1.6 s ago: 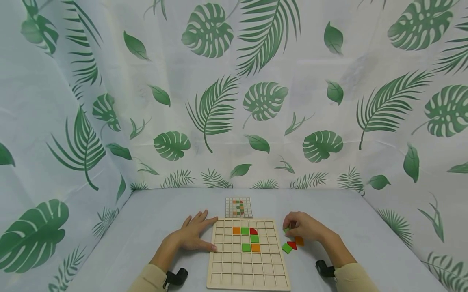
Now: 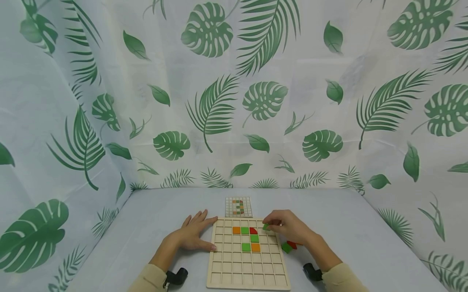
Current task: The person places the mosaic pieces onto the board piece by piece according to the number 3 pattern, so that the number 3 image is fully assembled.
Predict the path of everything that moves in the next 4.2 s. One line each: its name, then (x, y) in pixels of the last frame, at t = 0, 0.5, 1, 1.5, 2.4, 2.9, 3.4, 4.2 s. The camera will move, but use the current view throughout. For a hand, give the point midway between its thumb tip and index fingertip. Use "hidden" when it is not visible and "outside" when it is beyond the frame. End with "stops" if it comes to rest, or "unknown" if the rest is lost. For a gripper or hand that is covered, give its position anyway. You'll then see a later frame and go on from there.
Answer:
green square tile: (266, 226) (260, 230) (255, 237) (255, 245) (255, 250) (256, 252) (256, 256) (256, 257)
right hand: (272, 225) (267, 229) (263, 237) (263, 243) (262, 249) (262, 250) (263, 254) (264, 255)

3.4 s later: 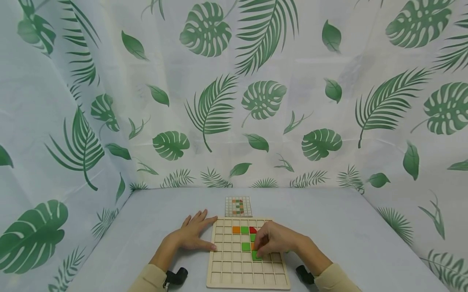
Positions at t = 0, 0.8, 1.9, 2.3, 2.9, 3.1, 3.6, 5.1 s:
right hand: (263, 253) (264, 255) (265, 255) (263, 248) (269, 234) (273, 232) (285, 232) (296, 240)

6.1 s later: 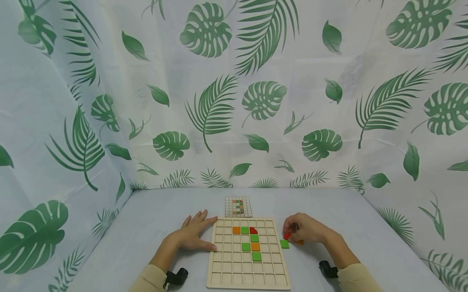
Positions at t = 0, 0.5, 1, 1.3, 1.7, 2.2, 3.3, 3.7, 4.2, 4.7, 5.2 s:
red quarter-circle tile: (287, 236) (285, 230) (280, 224) (276, 225) (271, 224) (267, 227) (259, 241) (257, 246) (256, 252) (257, 259) (258, 265)
right hand: (294, 237) (292, 232) (286, 225) (282, 224) (277, 226) (275, 230) (265, 239) (264, 243) (263, 251) (263, 257) (263, 263)

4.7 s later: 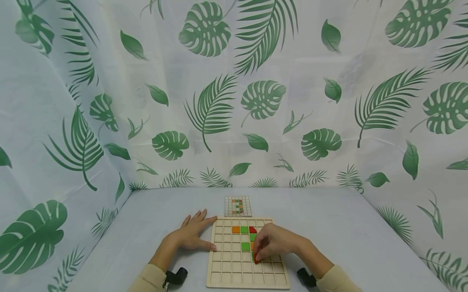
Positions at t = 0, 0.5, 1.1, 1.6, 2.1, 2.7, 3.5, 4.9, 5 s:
right hand: (262, 256) (263, 262) (264, 265) (264, 265) (264, 264) (262, 248) (269, 229) (282, 232) (283, 232)

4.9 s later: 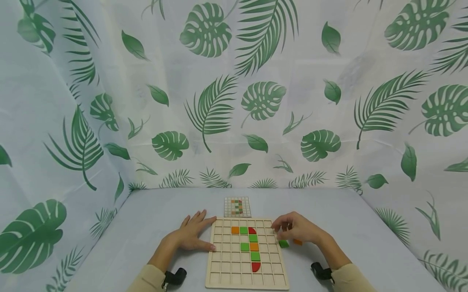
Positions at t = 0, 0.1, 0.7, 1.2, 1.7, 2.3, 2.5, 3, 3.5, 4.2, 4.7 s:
green square tile: (284, 243) (284, 243) (284, 243) (283, 243) (283, 242) (281, 236) (279, 232) (271, 230) (265, 232) (258, 235) (253, 238)
right hand: (282, 232) (282, 233) (286, 237) (289, 243) (289, 242) (287, 236) (286, 231) (278, 230) (272, 231) (264, 234) (260, 237)

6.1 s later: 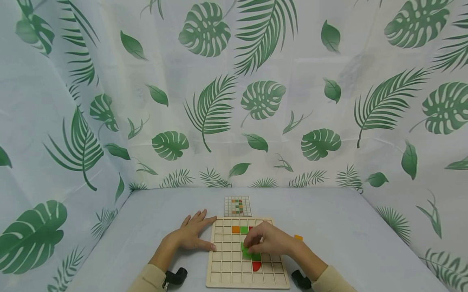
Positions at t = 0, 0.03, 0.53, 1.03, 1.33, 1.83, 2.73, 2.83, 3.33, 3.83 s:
green square tile: (247, 253) (247, 254) (247, 257) (247, 260) (247, 262) (247, 265) stops
right hand: (253, 250) (253, 250) (254, 253) (253, 256) (253, 258) (252, 261) (254, 265) (254, 265) (251, 257) (260, 241)

